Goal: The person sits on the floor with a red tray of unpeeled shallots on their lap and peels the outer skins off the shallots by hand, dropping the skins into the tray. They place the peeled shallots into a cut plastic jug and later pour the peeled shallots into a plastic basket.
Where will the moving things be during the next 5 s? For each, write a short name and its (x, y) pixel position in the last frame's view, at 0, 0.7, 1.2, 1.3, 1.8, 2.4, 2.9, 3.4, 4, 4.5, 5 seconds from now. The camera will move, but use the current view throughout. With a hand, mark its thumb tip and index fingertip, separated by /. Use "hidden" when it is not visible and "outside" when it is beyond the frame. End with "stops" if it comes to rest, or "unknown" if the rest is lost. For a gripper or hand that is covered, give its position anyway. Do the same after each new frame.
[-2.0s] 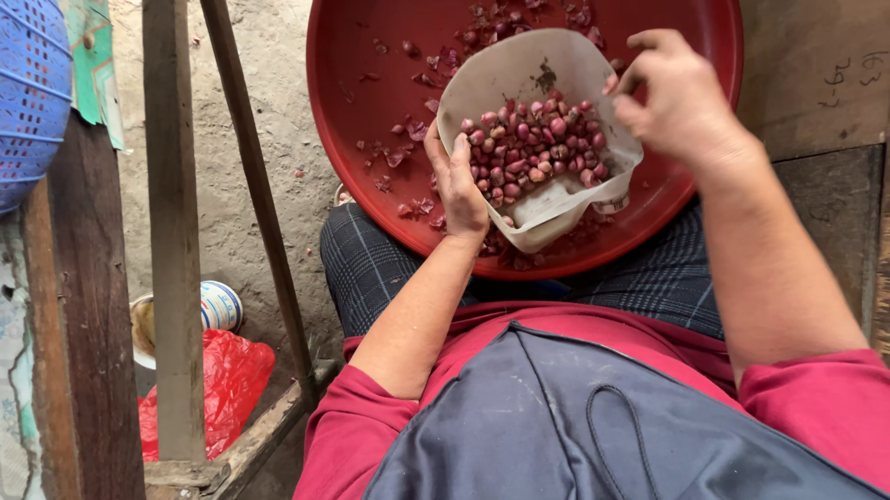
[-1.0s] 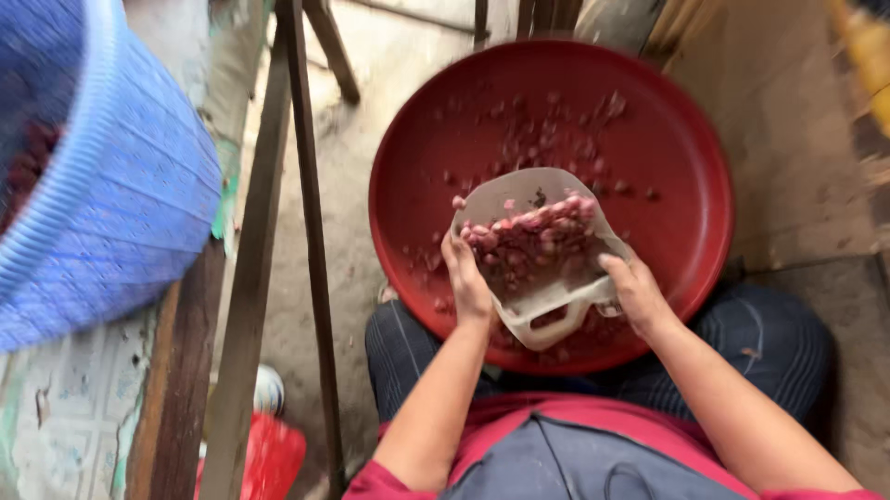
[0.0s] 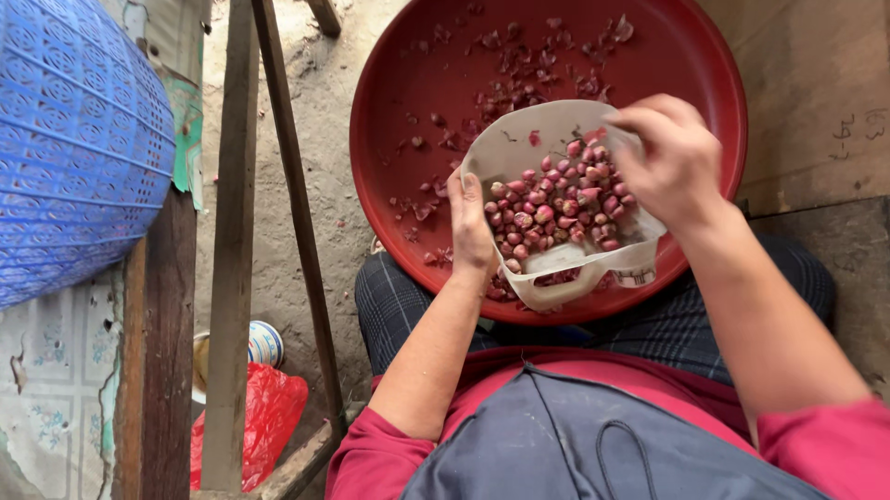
cut white plastic jug: (559, 201) (572, 219) (544, 188) (541, 185) (534, 189) (547, 162) (551, 170) (547, 182) (544, 191) (529, 183) (561, 179)
left hand: (466, 176)/(480, 160) (479, 186)/(494, 174) (448, 181)/(460, 161) (442, 176)/(452, 152) (437, 180)/(443, 159) (453, 186)/(433, 155) (502, 176)/(513, 170) (501, 183)/(500, 178) (478, 175)/(478, 172) (509, 177)/(522, 170) (549, 147)/(551, 145)
right hand: (614, 142)/(612, 117) (611, 150)/(603, 133) (622, 177)/(610, 145) (616, 193)/(602, 153) (613, 195)/(599, 165) (595, 226)/(590, 189) (590, 234)/(587, 198) (592, 235)/(587, 204) (591, 241)/(578, 207) (585, 230)/(576, 208) (609, 226)/(600, 199)

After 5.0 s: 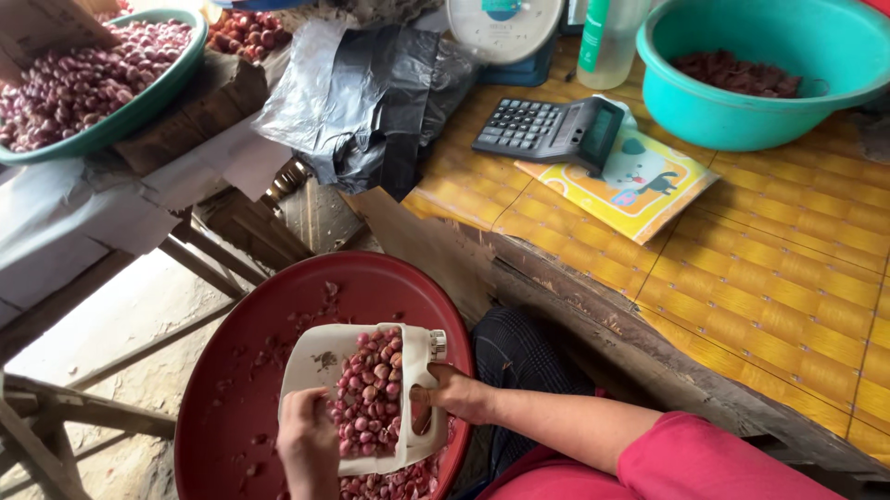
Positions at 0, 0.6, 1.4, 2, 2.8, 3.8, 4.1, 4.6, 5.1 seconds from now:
cut white plastic jug: (362, 396) (384, 338) hidden hidden hidden (447, 331) (420, 385) (378, 366) (374, 400)
left hand: (320, 395)/(320, 394) (243, 472)/(212, 459) unknown
right hand: (411, 394)/(405, 378) (435, 345)/(422, 331) unknown

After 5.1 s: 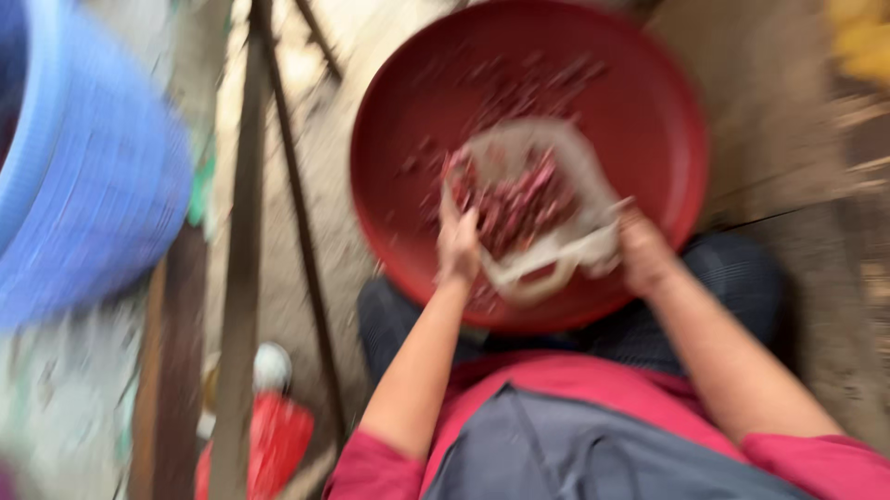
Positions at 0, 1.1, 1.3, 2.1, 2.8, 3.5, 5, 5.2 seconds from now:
cut white plastic jug: (531, 208) (553, 197) (544, 223) (554, 175) (534, 221) (536, 155) (536, 225) (540, 236)
left hand: (470, 214)/(447, 180) (478, 229)/(474, 195) (478, 211)/(472, 190) (472, 227)/(466, 177) (466, 213)/(465, 190) (450, 211)/(445, 171) (468, 218)/(472, 196) (474, 225)/(480, 204)
right hand: (616, 205)/(585, 215) (614, 246)/(620, 213) (600, 241)/(604, 214) (616, 242)/(629, 199) (593, 241)/(594, 213) (606, 221)/(618, 181) (581, 193)/(581, 165) (539, 200)/(533, 189)

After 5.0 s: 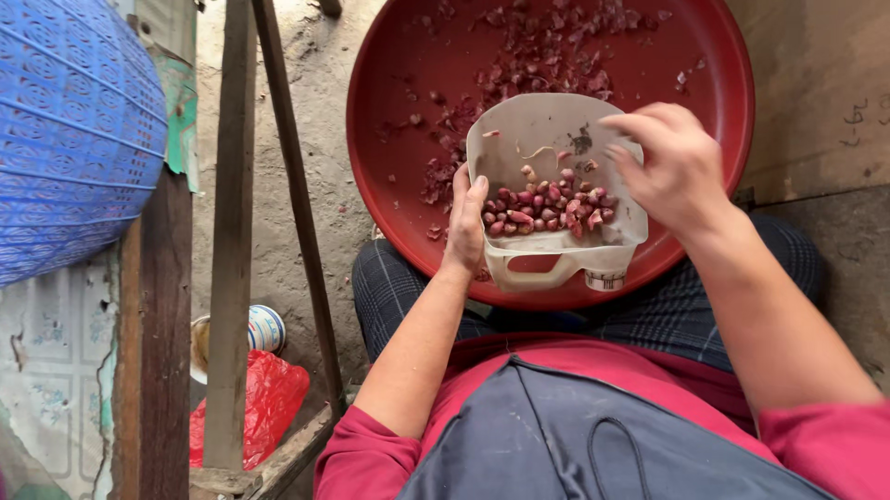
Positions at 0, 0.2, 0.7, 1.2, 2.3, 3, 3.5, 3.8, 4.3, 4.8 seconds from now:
cut white plastic jug: (553, 192) (556, 205) (576, 228) (558, 218) (566, 230) (563, 228) (551, 232) (561, 239) stops
left hand: (479, 180)/(484, 156) (486, 189)/(493, 164) (499, 199)/(506, 179) (486, 200)/(495, 178) (489, 211)/(500, 189) (490, 214)/(499, 188) (488, 200)/(483, 174) (533, 202)/(519, 169) (546, 208)/(552, 197) (545, 231)/(543, 204)
right hand: (609, 159)/(613, 127) (560, 164)/(554, 151) (531, 181)/(516, 104) (613, 201)/(614, 187) (579, 258)/(574, 246) (632, 155)/(633, 151) (599, 176)/(589, 167) (575, 187)/(570, 177) (634, 159)/(613, 141) (597, 209)/(592, 196)

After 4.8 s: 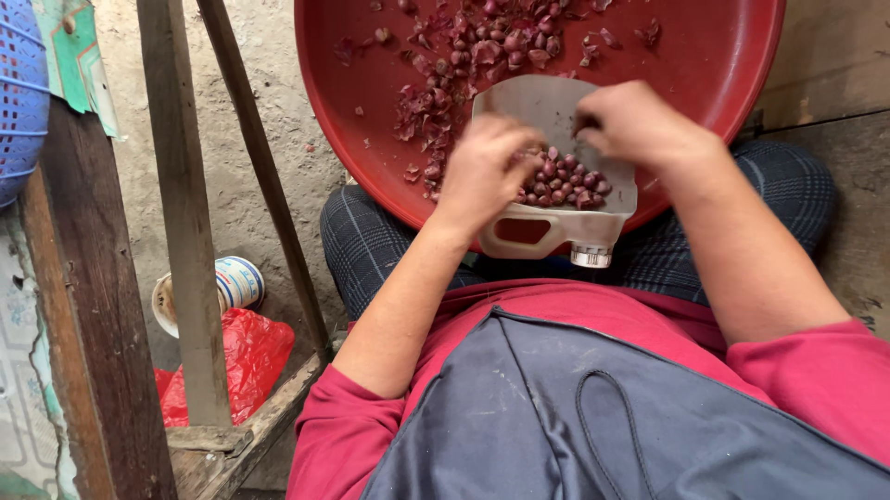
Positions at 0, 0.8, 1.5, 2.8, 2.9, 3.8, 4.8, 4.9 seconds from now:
cut white plastic jug: (553, 169) (570, 160) (575, 159) (529, 51) (535, 23) outside outside outside
left hand: (532, 163)/(531, 131) (479, 171)/(480, 102) (481, 169)/(482, 99) (428, 134)/(394, 53) (438, 137)/(395, 58) (201, 240)/(47, 179) outside outside
right hand: (589, 134)/(583, 120) (591, 197)/(578, 189) (568, 143)/(559, 125) (632, 119)/(643, 40) (627, 122)/(649, 44) (488, 60)/(451, 3) unknown

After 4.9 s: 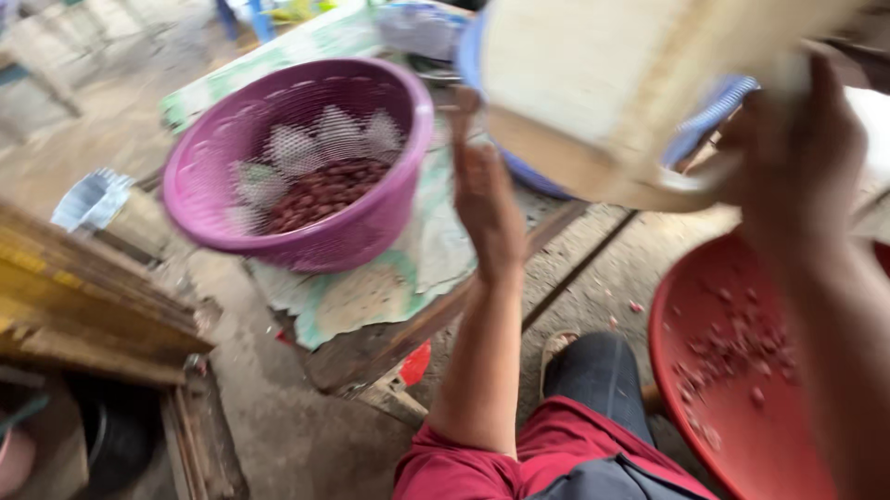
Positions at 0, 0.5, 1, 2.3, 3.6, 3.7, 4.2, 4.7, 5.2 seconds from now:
cut white plastic jug: (640, 90) (844, 369) (664, 299) (696, 349) (747, 358) stops
small red shallot: hidden hidden hidden (846, 451) (826, 430) (813, 425) (805, 424) (788, 427) hidden
left hand: (486, 150)/(468, 101) (809, 339)/(763, 301) (640, 283)/(632, 250) (670, 324)/(655, 293) (823, 423)/(826, 417) (812, 419)/(814, 416) (801, 417)/(796, 416) (790, 420)/(784, 427) (765, 399)/(792, 390)
right hand: (753, 99)/(761, 67) outside (718, 414)/(724, 397) (860, 450)/(823, 455) (829, 430)/(827, 429) (816, 428)/(817, 426) (809, 434)/(810, 421) (796, 437)/(800, 425) (868, 384)/(849, 384)

